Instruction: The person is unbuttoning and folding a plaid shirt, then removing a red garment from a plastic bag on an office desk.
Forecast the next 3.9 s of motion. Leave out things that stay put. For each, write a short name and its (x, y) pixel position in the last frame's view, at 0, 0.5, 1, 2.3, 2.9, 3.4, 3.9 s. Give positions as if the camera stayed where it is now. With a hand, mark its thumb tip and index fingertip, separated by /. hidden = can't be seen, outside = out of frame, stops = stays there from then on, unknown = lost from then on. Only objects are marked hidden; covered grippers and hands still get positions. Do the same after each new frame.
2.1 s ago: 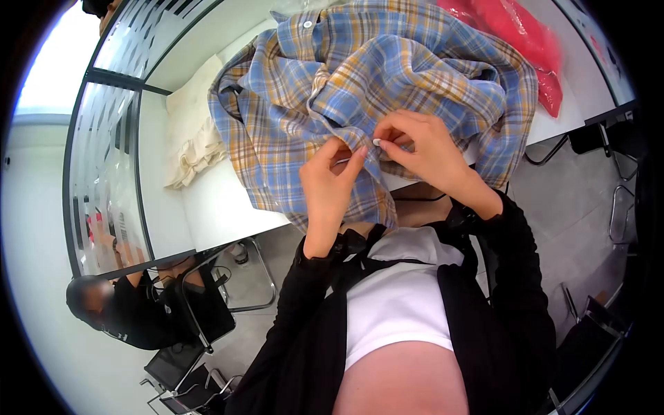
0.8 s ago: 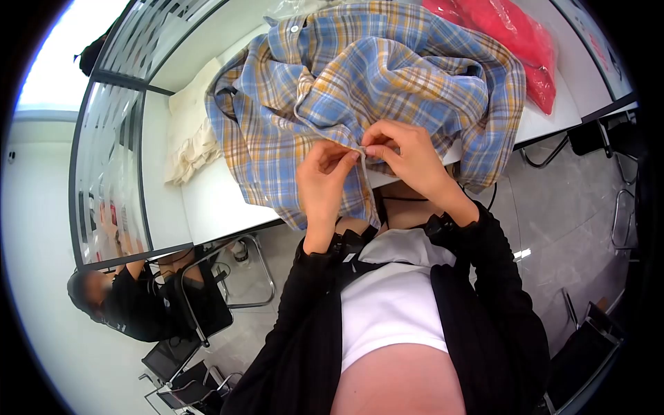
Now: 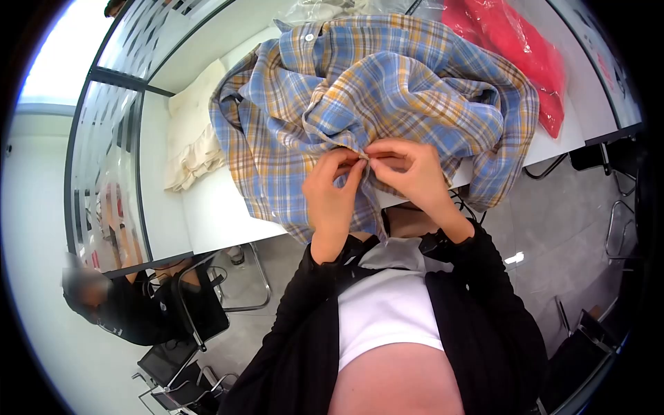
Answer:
blue and yellow plaid shirt: (363, 109) (358, 116) (353, 123) (283, 107) (338, 138) (343, 137) (336, 140)
left hand: (361, 162)/(355, 156) (363, 167)/(357, 161) (354, 175)/(353, 176) (128, 153)/(129, 141) (310, 101)/(325, 76) (359, 118)/(365, 79) (286, 87)/(273, 90)
right hand: (373, 163)/(370, 151) (374, 162)/(376, 156) (366, 175)/(362, 161) (442, 95)/(425, 75) (390, 58)/(393, 53) (400, 53)/(409, 51) (406, 50)/(419, 59)

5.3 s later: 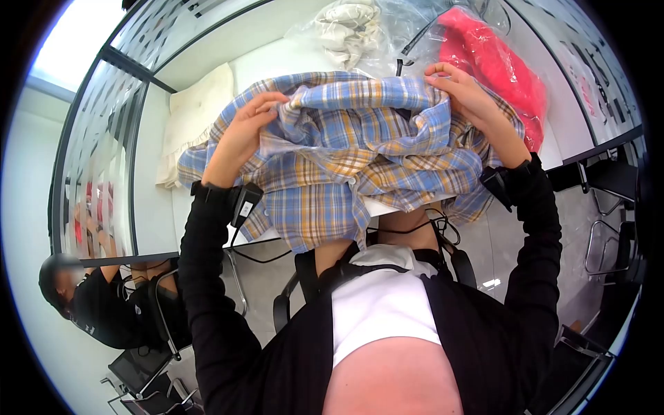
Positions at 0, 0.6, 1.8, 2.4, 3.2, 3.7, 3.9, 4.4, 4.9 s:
blue and yellow plaid shirt: (348, 156) (348, 156) (350, 150) (353, 151) (350, 140) (351, 135) (351, 133) stops
left hand: (275, 113)/(286, 97) (278, 135)/(274, 115) (294, 146)/(297, 120) (292, 115)/(310, 109) (250, 67)/(242, 60) unknown
right hand: (429, 77)/(424, 81) (444, 93)/(438, 104) (444, 101)/(421, 89) (429, 115)/(408, 114) (444, 81)/(444, 65) unknown

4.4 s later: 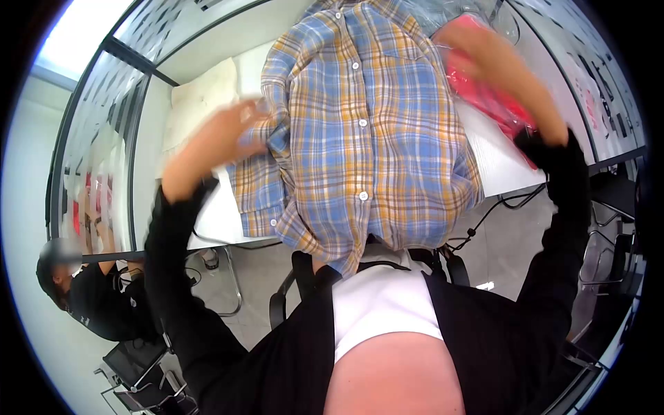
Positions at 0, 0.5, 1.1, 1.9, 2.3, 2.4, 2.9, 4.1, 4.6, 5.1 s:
blue and yellow plaid shirt: (361, 130) (361, 130) (361, 131) (349, 128) (350, 152) (350, 152) (354, 164) (357, 149) (369, 110) (360, 126)
left hand: (259, 144)/(269, 115) (269, 224)/(275, 189) (222, 144)/(230, 125) (130, 87)/(129, 67) (249, 258)/(249, 208) (277, 292)/(280, 244) (255, 228)/(256, 220) (218, 211)/(213, 204) (223, 77)/(220, 80) (266, 171)/(275, 155)
right hand: (453, 64)/(447, 54) (493, 192)/(491, 177) (489, 141)/(474, 123) (544, 20)/(539, 8) (499, 196)/(497, 157) (481, 247)/(484, 200) (452, 245)/(467, 200) (460, 203)/(463, 188) (494, 46)/(486, 42) (465, 115)/(465, 96)

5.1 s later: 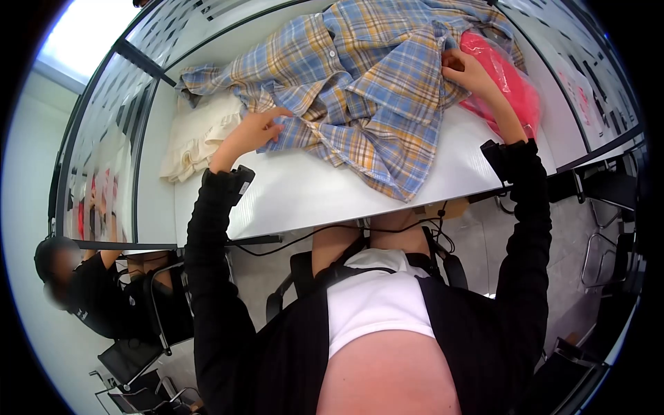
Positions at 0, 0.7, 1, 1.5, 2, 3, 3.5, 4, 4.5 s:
blue and yellow plaid shirt: (358, 91) (369, 86) (369, 87) (366, 89) (365, 97) (345, 53) (350, 130) (336, 92) (352, 124)
left hand: (281, 125)/(288, 114) (281, 122)/(272, 129) (257, 138)/(247, 125) (266, 169)/(258, 165) (235, 173)/(230, 172) (142, 129)/(146, 111) (217, 185)/(221, 187) (192, 157)/(195, 172) (232, 195)/(231, 185)
right hand: (440, 68)/(438, 57) (442, 59)/(442, 55) (453, 58)/(451, 58) (428, 44)/(427, 43) (489, 89)/(490, 84) (529, 38)/(518, 35) (488, 133)/(482, 127) (501, 93)/(492, 87) (484, 142)/(476, 133)

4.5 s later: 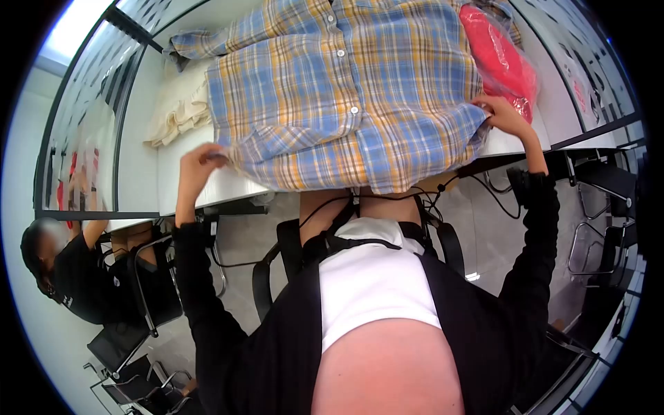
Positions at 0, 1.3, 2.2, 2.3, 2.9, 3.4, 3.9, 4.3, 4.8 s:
blue and yellow plaid shirt: (348, 83) (353, 91) (351, 86) (351, 84) (345, 65) (346, 49) (357, 61) (352, 51) (334, 22)
left hand: (218, 156)/(218, 145) (286, 165)/(296, 149) (229, 181)/(213, 167) (233, 180)/(224, 165) (229, 199)/(230, 195) (247, 91)/(250, 78) (294, 51)/(298, 46) (280, 53)/(284, 47) (272, 45)/(276, 37)
right hand: (482, 111)/(474, 101) (482, 123)/(476, 112) (492, 136)/(482, 123) (493, 138)/(483, 125) (505, 153)/(490, 145) (499, 15)/(490, 19) outside/(479, 5) outside unknown

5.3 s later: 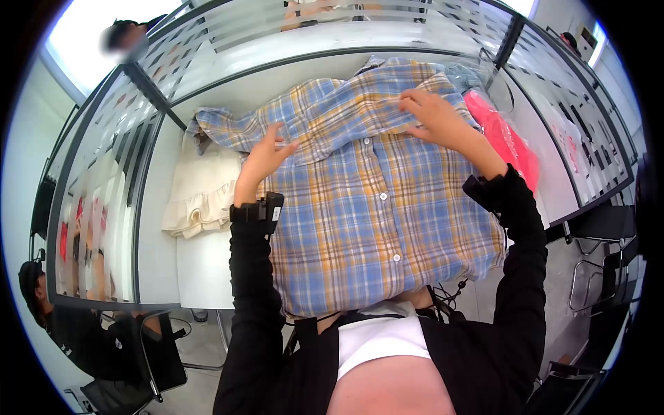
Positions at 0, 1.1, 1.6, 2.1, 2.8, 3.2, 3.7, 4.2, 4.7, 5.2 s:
left hand: (298, 147)/(284, 129) (289, 135)/(283, 119) (276, 135)/(267, 118) (233, 137)/(213, 128) (232, 143)/(237, 137) (215, 144)/(220, 132) (171, 159)/(175, 140) (207, 98)/(195, 82) (352, 135)/(359, 112) (309, 140)/(293, 111)
right hand: (414, 132)/(403, 111) (447, 91)/(445, 80) (434, 54)/(433, 50) (433, 104)/(429, 82) (460, 160)/(457, 148) (441, 164)/(439, 154) (444, 166)/(442, 156) (455, 175)/(451, 164) (479, 155)/(478, 145) (472, 78)/(481, 93)

